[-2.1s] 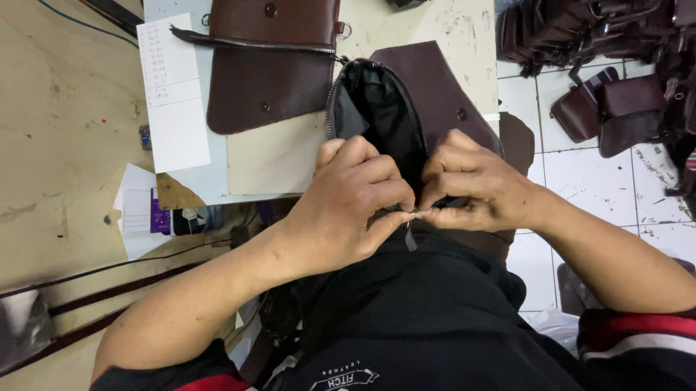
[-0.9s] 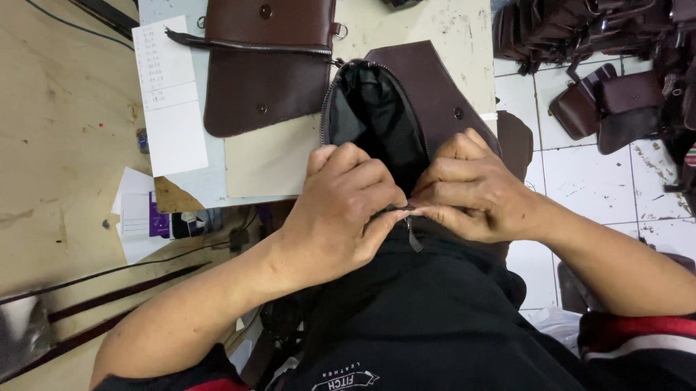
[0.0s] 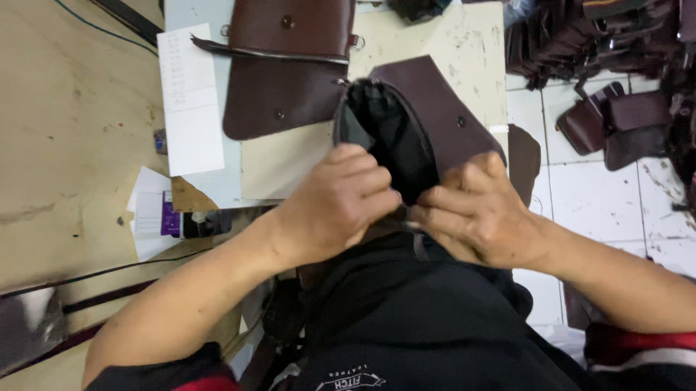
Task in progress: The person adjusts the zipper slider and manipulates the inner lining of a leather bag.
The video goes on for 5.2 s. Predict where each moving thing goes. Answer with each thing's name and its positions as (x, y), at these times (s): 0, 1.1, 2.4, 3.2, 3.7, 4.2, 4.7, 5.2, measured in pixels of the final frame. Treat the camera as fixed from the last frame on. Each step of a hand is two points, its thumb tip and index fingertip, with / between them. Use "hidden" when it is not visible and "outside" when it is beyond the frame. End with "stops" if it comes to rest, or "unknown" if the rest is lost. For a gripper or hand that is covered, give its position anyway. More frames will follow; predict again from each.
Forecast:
brown leather zip bag with black lining: (416, 143) (391, 161) (378, 164) (426, 183) (415, 174) (409, 181) stops
left hand: (384, 201)/(379, 209) (317, 182)/(315, 172) (329, 176)/(326, 151) (362, 155)/(350, 154) (352, 152)/(340, 148) (350, 162)/(340, 160) stops
right hand: (415, 224)/(410, 216) (346, 239)/(327, 221) (389, 107)/(365, 78) (418, 160)/(403, 143) (393, 151)/(377, 131) (372, 156)/(355, 147) (371, 152)/(365, 159) (367, 152)/(357, 151)

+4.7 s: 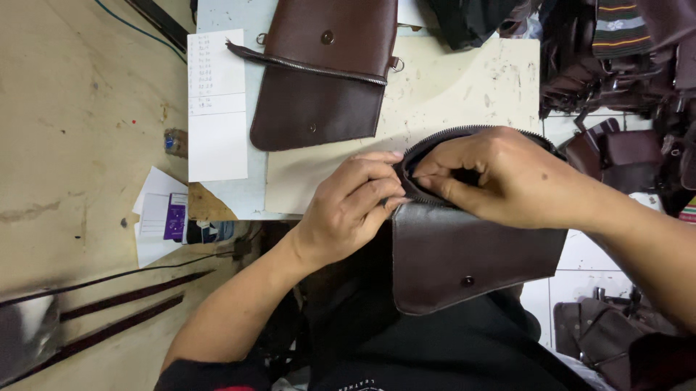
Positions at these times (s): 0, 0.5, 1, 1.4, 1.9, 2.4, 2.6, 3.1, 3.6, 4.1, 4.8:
left hand: (407, 194)/(400, 192) (405, 192)/(397, 191) (396, 188)/(397, 194) (398, 189)/(400, 196) (399, 189)/(401, 196) (399, 191)/(402, 193) (403, 192)/(402, 192) (403, 190)/(411, 194) (411, 190)/(416, 190) (422, 196)/(430, 155) (422, 188)/(431, 172)
right hand: (429, 184)/(419, 189) (424, 183)/(411, 180) (426, 174)/(421, 186) (429, 169)/(413, 178) (422, 184)/(412, 176) (429, 165)/(429, 184) (432, 163)/(425, 182) (435, 180)/(422, 186) (440, 184)/(416, 179) (448, 181)/(423, 170) (468, 190)/(453, 185)

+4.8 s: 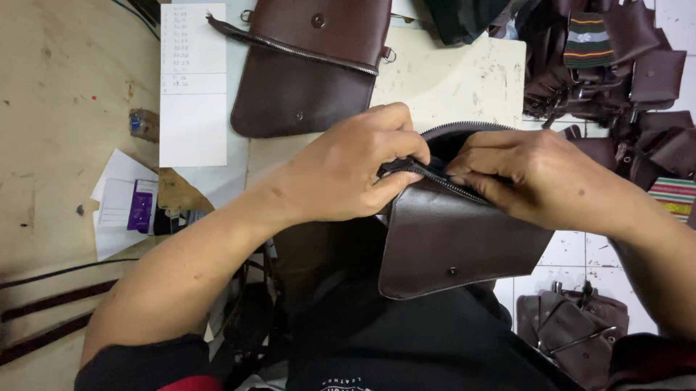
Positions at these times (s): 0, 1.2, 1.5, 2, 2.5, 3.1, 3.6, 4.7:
brown leather zip bag with black lining: (457, 206) (477, 193) (477, 193) (482, 187) (489, 182) (506, 165) (541, 171) (557, 169)
left hand: (417, 182)/(427, 165) (427, 162)/(430, 151) (433, 156)/(433, 152) (448, 160)/(452, 149) (445, 163)/(452, 156) (439, 187)/(488, 155) (492, 193)/(528, 169) (532, 173)/(529, 154)
right hand: (462, 186)/(447, 180) (486, 172)/(458, 160) (488, 174)/(464, 174) (514, 167)/(475, 165) (518, 166)/(481, 163) (493, 175)/(483, 165) (559, 197)/(527, 178) (556, 201)/(548, 187)

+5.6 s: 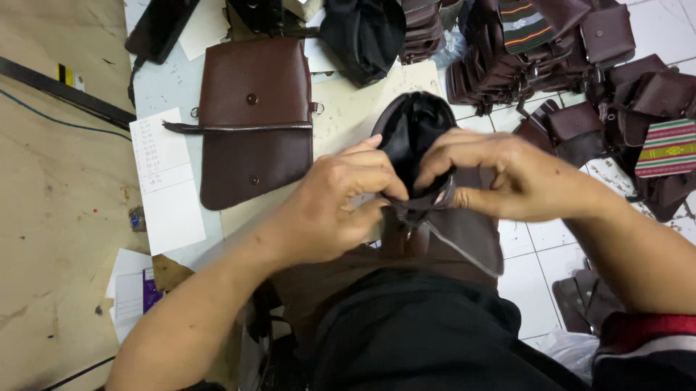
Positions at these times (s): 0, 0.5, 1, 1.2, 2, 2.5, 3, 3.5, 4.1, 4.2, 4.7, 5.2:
brown leather zip bag with black lining: (430, 190) (408, 197) (405, 216) (404, 216) (401, 218) (410, 220) (409, 216) (413, 200) (418, 204) (420, 204) (408, 211) (390, 206)
left hand: (379, 204)/(404, 203) (354, 196)/(352, 176) (353, 190)/(360, 185) (350, 190)/(357, 192) (346, 196)/(349, 197) (332, 215)/(356, 219) (338, 189)/(350, 199) (338, 177)/(345, 185) (344, 181)/(348, 187) (345, 181)/(350, 188) (350, 187)/(356, 188) (348, 182)/(349, 160)
right hand: (444, 203)/(419, 189) (411, 176)/(413, 167) (421, 192)/(417, 202) (423, 220)/(409, 208) (420, 213)/(404, 197) (442, 185)/(442, 177) (465, 188)/(445, 179) (456, 168)/(455, 161) (513, 164)/(472, 156) (517, 169)/(474, 158) (393, 196)/(383, 172) (386, 175)/(385, 177)

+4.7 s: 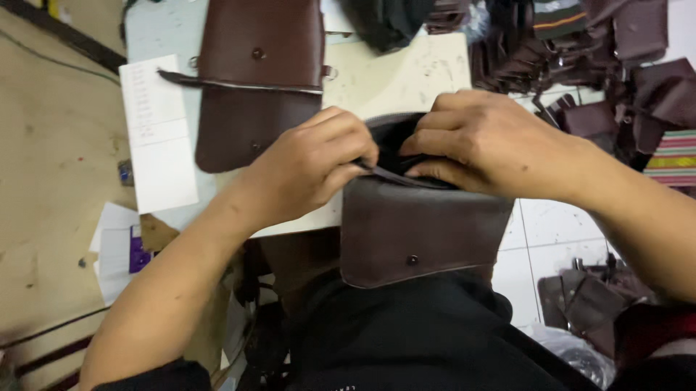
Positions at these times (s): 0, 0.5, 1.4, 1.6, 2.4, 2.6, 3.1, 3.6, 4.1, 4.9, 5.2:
brown leather zip bag with black lining: (422, 198) (403, 189) (406, 176) (408, 176) (413, 173) (416, 175) (424, 173) (422, 174) (421, 208) (422, 212) (418, 206)
left hand: (360, 164)/(368, 166) (359, 158)/(363, 133) (369, 140)/(368, 135) (371, 140)/(367, 135) (379, 144)/(385, 131) (382, 148)/(382, 142) (385, 145)/(392, 139) (387, 135)/(390, 140) (385, 225)/(384, 222) (382, 246)/(378, 242) (376, 221)/(380, 219)
right hand: (408, 179)/(399, 151) (402, 155)/(399, 157) (404, 138)/(393, 138) (404, 140)/(396, 142) (422, 151)/(402, 149) (430, 153)/(409, 153) (451, 150)/(426, 152) (433, 190)/(433, 157) (433, 208)/(430, 213) (423, 222)/(408, 214) (434, 221)/(425, 218)

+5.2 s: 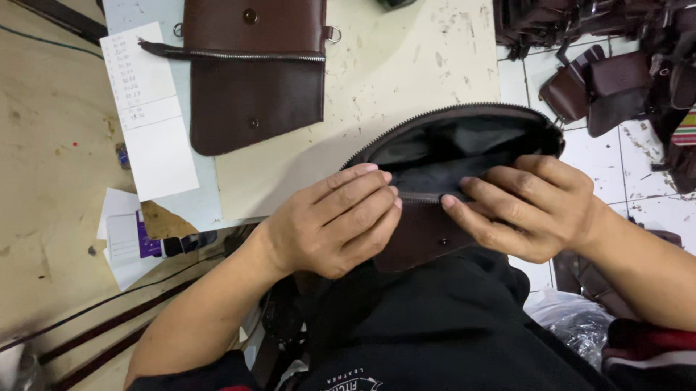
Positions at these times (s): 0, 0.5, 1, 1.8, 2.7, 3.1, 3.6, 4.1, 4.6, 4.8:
brown leather zip bag with black lining: (440, 190) (442, 165) (438, 146) (426, 168) (411, 189) (410, 188) (400, 196) (405, 195) (414, 195) (418, 189)
left hand: (393, 211)/(397, 208) (385, 182)/(395, 173) (396, 118)/(400, 102) (427, 143)/(440, 169) (395, 159)/(426, 177) (428, 178)/(433, 167) (435, 177)/(430, 175) (440, 172)/(442, 160) (438, 170)/(443, 168) (438, 167)/(447, 162)
right hand: (457, 205)/(447, 202) (471, 174)/(450, 164) (463, 119)/(437, 112) (519, 158)/(484, 148) (508, 155)/(493, 168) (517, 159)/(482, 159) (471, 162)/(466, 159) (495, 172)/(468, 175) (501, 174)/(479, 183) (523, 159)/(480, 173)

